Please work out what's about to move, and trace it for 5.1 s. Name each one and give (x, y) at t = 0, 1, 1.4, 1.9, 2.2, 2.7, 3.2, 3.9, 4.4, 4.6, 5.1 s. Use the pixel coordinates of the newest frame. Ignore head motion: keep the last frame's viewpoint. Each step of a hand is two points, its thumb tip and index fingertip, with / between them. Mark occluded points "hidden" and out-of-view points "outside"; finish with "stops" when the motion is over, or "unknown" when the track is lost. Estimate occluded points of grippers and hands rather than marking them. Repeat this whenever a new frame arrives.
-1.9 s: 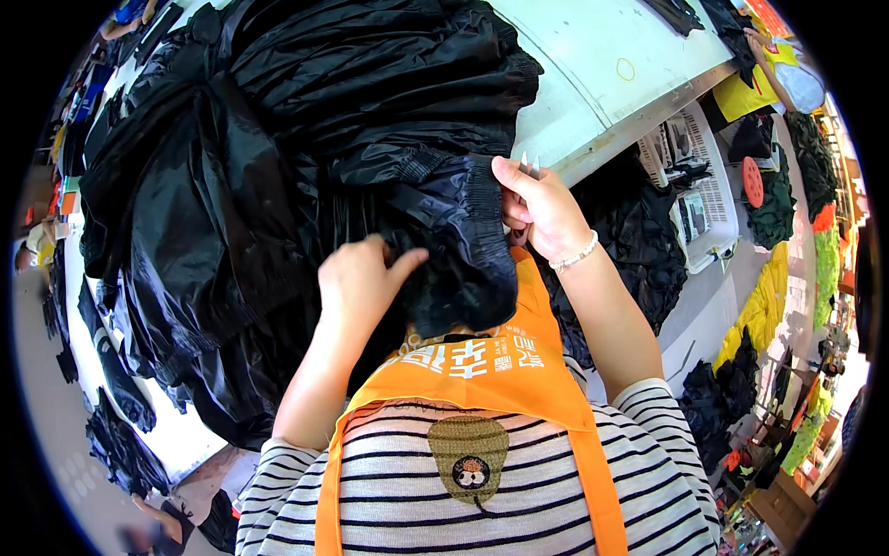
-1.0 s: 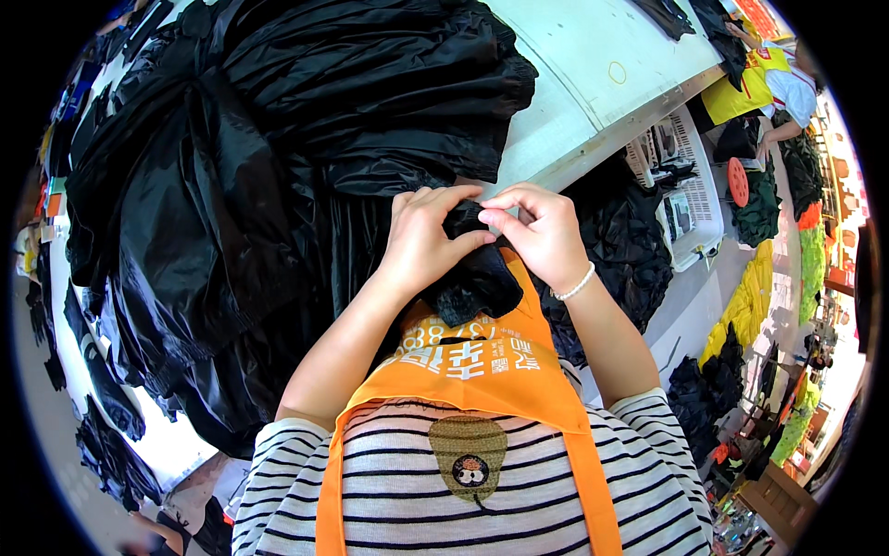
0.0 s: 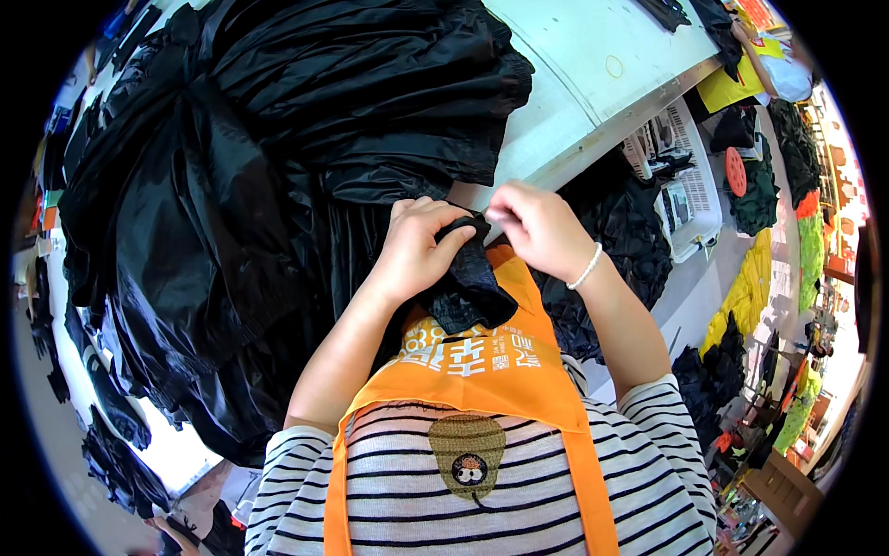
small thread snips: (497, 229) (506, 212) (500, 212) (501, 215) (502, 213) (501, 215) (496, 215) (488, 216) (470, 183) (495, 185) (500, 185)
left hand: (465, 233)/(462, 222) (462, 222)/(462, 210) (463, 225)/(463, 213) (464, 226)/(464, 214) (464, 226)/(462, 213) (465, 227)/(460, 219) (462, 228)/(460, 218) (422, 238)/(420, 198) (437, 241)/(447, 227) (443, 237)/(452, 223) (448, 225)/(453, 216)
right hand: (498, 208)/(504, 202) (499, 223)/(501, 211) (492, 222)/(493, 211) (492, 223)/(495, 215) (488, 221)/(491, 215) (491, 213)/(496, 205) (494, 208)/(494, 205) (462, 213)/(453, 203) (436, 195)/(441, 167) (454, 195)/(460, 175) (459, 189)/(473, 193)

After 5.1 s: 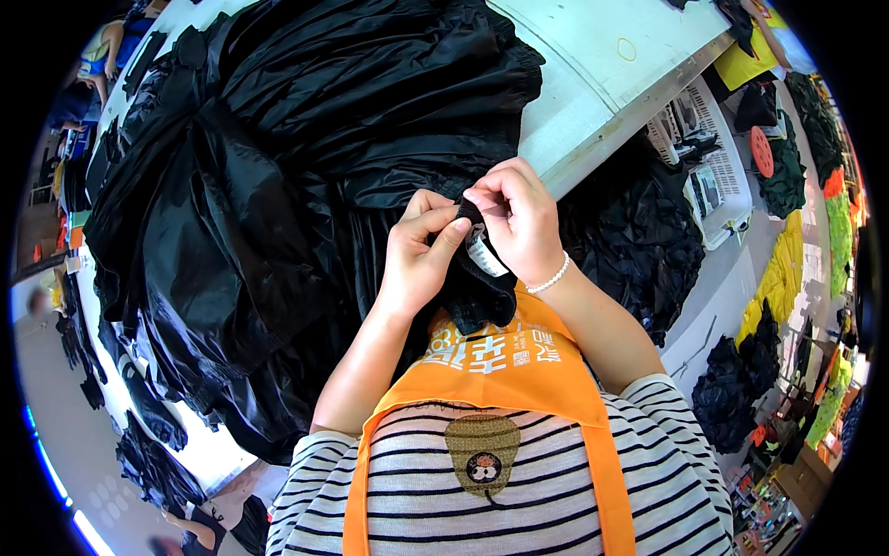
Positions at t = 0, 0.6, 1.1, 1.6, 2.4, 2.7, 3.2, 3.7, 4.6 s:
small thread snips: (515, 182) (520, 180) (501, 217) (494, 215) (498, 221) (495, 220) (505, 182) hidden hidden
black elastic-waist pants: (472, 275) (472, 275) (475, 276) (477, 282) (481, 285) (481, 287) (472, 280) (369, 313) (371, 354)
black elastic-waist pants: hidden hidden hidden hidden hidden hidden (443, 161) (443, 161) (409, 204)
left hand: (465, 225)/(470, 216) (453, 222)/(462, 210) (455, 218)/(461, 212) (463, 226)/(467, 218) (470, 235)/(472, 225) (474, 239)/(473, 228) (440, 272)/(446, 267) (297, 330)/(310, 330) (422, 274)/(418, 260)
right hand: (473, 190)/(487, 193) (486, 184)/(488, 183) (495, 228)/(496, 216) (485, 224)/(490, 210) (485, 231)/(488, 217) (484, 228)/(487, 216) (515, 186)/(511, 195) (427, 316)/(395, 270) (431, 200)/(433, 186)

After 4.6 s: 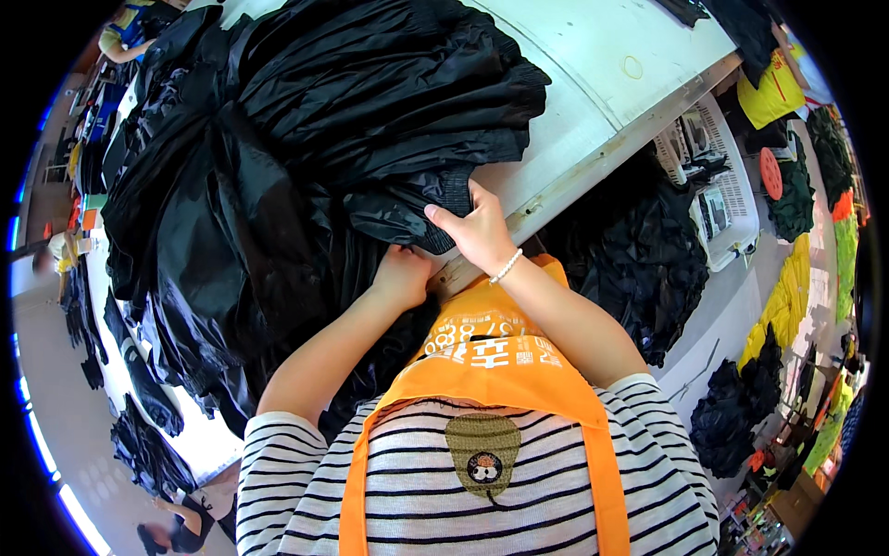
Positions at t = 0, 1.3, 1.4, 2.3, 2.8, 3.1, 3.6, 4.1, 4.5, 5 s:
small thread snips: hidden (536, 257) (525, 251) (511, 255) (513, 248) (504, 252) (508, 242) (501, 234) (498, 234) (492, 232)
black elastic-waist pants: (410, 211) (479, 263) (480, 270) (464, 276) (460, 276) stops
left hand: (422, 281)/(420, 267) (463, 263)/(480, 260) (460, 254)/(477, 253) (469, 256)/(474, 245) (464, 244)/(471, 237) (468, 251)/(473, 240) (456, 232)/(462, 229) (461, 237)/(467, 232) (462, 243)/(467, 237) (466, 247)/(470, 239)
right hand: (431, 208)/(434, 196) (517, 258)/(515, 227) (504, 248)/(496, 216) (505, 219)/(498, 221) (500, 208)/(491, 209) (475, 229)/(479, 223) (506, 210)/(505, 204) (487, 237)/(486, 221) (488, 238)/(484, 223) (483, 237)/(479, 222)

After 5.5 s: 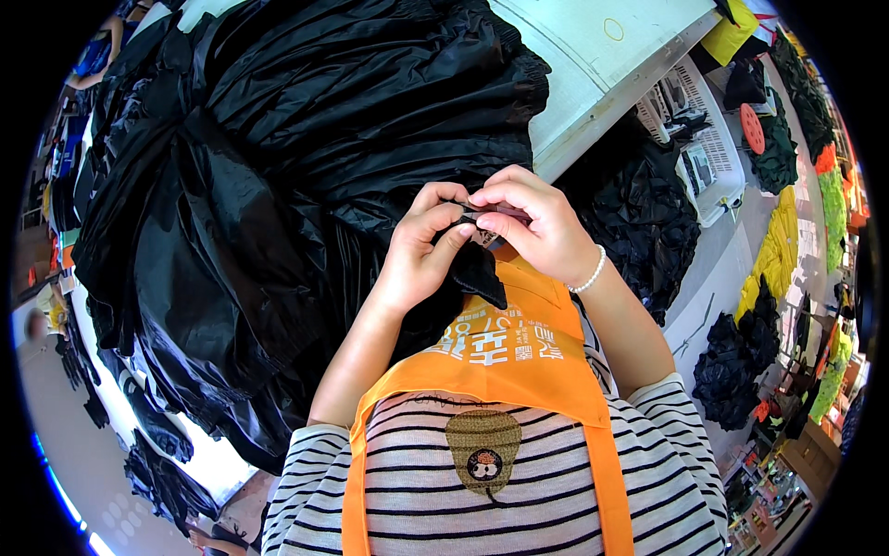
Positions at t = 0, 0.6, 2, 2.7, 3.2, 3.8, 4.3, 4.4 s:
small thread snips: (495, 211) (504, 228) (543, 208) (534, 221) (528, 222) (535, 217) (524, 229) (535, 228)
black elastic-waist pants: (468, 267) (467, 265) (499, 246) (489, 262) stops
left hand: (471, 232)/(475, 225) (466, 228)/(469, 226) (496, 237)/(498, 199) (496, 232)/(492, 218) (494, 235)/(487, 220) stops
right hand: (485, 219)/(479, 204) (519, 188)/(507, 178) (521, 213)/(519, 225) (511, 218)/(516, 212) (500, 222)/(505, 215) (504, 220)/(510, 225) (535, 228)/(536, 220) (531, 235)/(532, 225)

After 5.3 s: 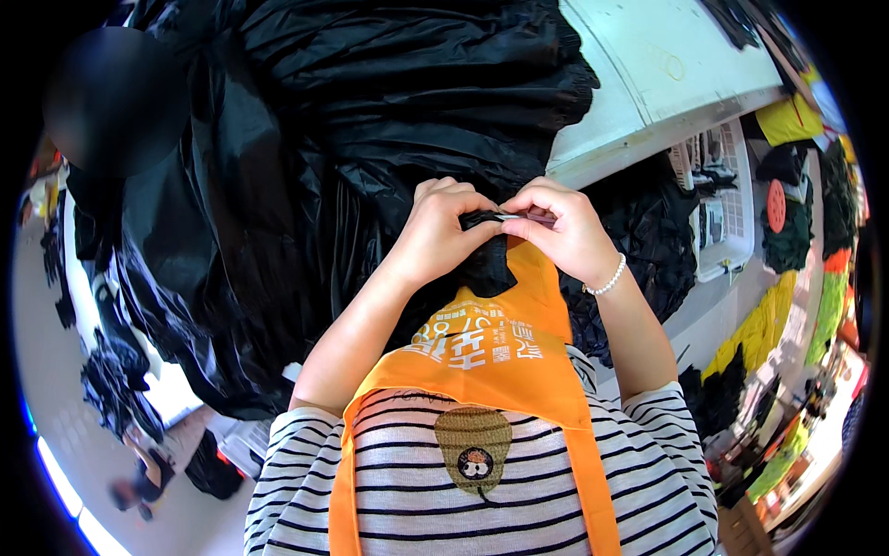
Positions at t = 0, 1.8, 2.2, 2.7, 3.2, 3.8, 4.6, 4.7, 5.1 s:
small thread snips: (522, 217) hidden hidden hidden hidden (156, 333) (126, 323) (117, 336) (106, 370)
black elastic-waist pants: (475, 264) (266, 357) stops
left hand: (497, 228)/(489, 213) (313, 454)/(311, 451) (300, 439)/(298, 437) (299, 437)/(298, 435) (302, 438)/(301, 434) (252, 487)/(243, 498) (269, 455)/(256, 460) (275, 453)/(262, 457) (384, 431)/(370, 426)
right hand: (507, 226)/(510, 214) (182, 332)/(172, 329) (189, 318)/(183, 317) (189, 317)/(183, 320) (184, 321)/(179, 323) (159, 337)/(154, 337) (126, 330)/(124, 330) (115, 344)/(115, 343) (119, 372)/(121, 360)

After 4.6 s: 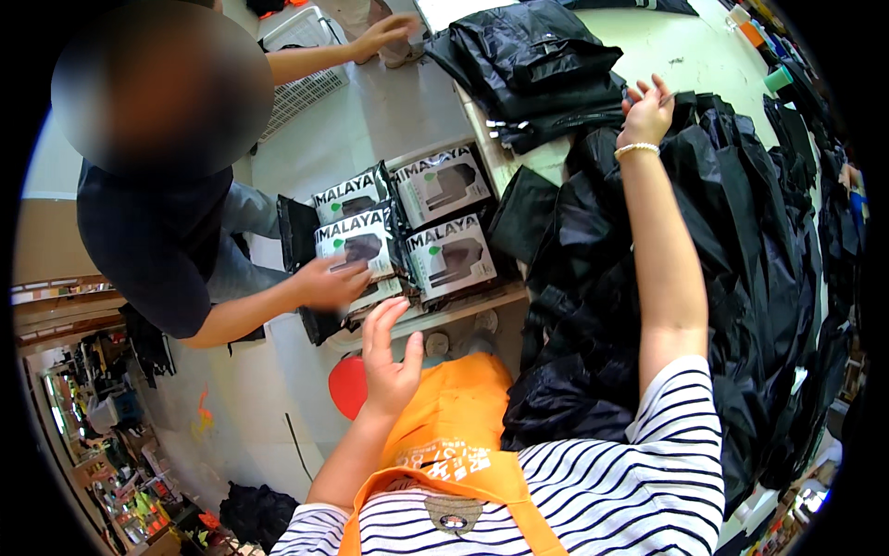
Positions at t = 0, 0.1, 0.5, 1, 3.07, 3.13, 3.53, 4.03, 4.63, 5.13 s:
small thread snips: (664, 99) (680, 97) (761, 432) outside (586, 538) (587, 540) (586, 539) (591, 536) (598, 532) (592, 521)
black elastic-waist pants: (563, 396) (563, 396) (563, 396) (563, 396) (563, 396) (563, 396) (563, 452) (566, 452) (566, 454) (522, 374)
left hand: (416, 337)/(405, 306) (424, 353)/(415, 325) (414, 431)/(418, 414) (476, 475)/(486, 463) (622, 518)/(645, 517) (626, 519)/(647, 519) (604, 527)/(609, 526) (606, 527)/(606, 522) (608, 527)/(608, 520) (563, 496)/(576, 482)
right hand: (655, 89)/(652, 78) (674, 84)/(666, 70) (748, 400)/(747, 364) outside (589, 529)/(595, 529) (590, 531)/(595, 532) (587, 531)/(591, 532) (592, 536)/(594, 533) (598, 532)/(596, 532) (595, 521)/(596, 520)

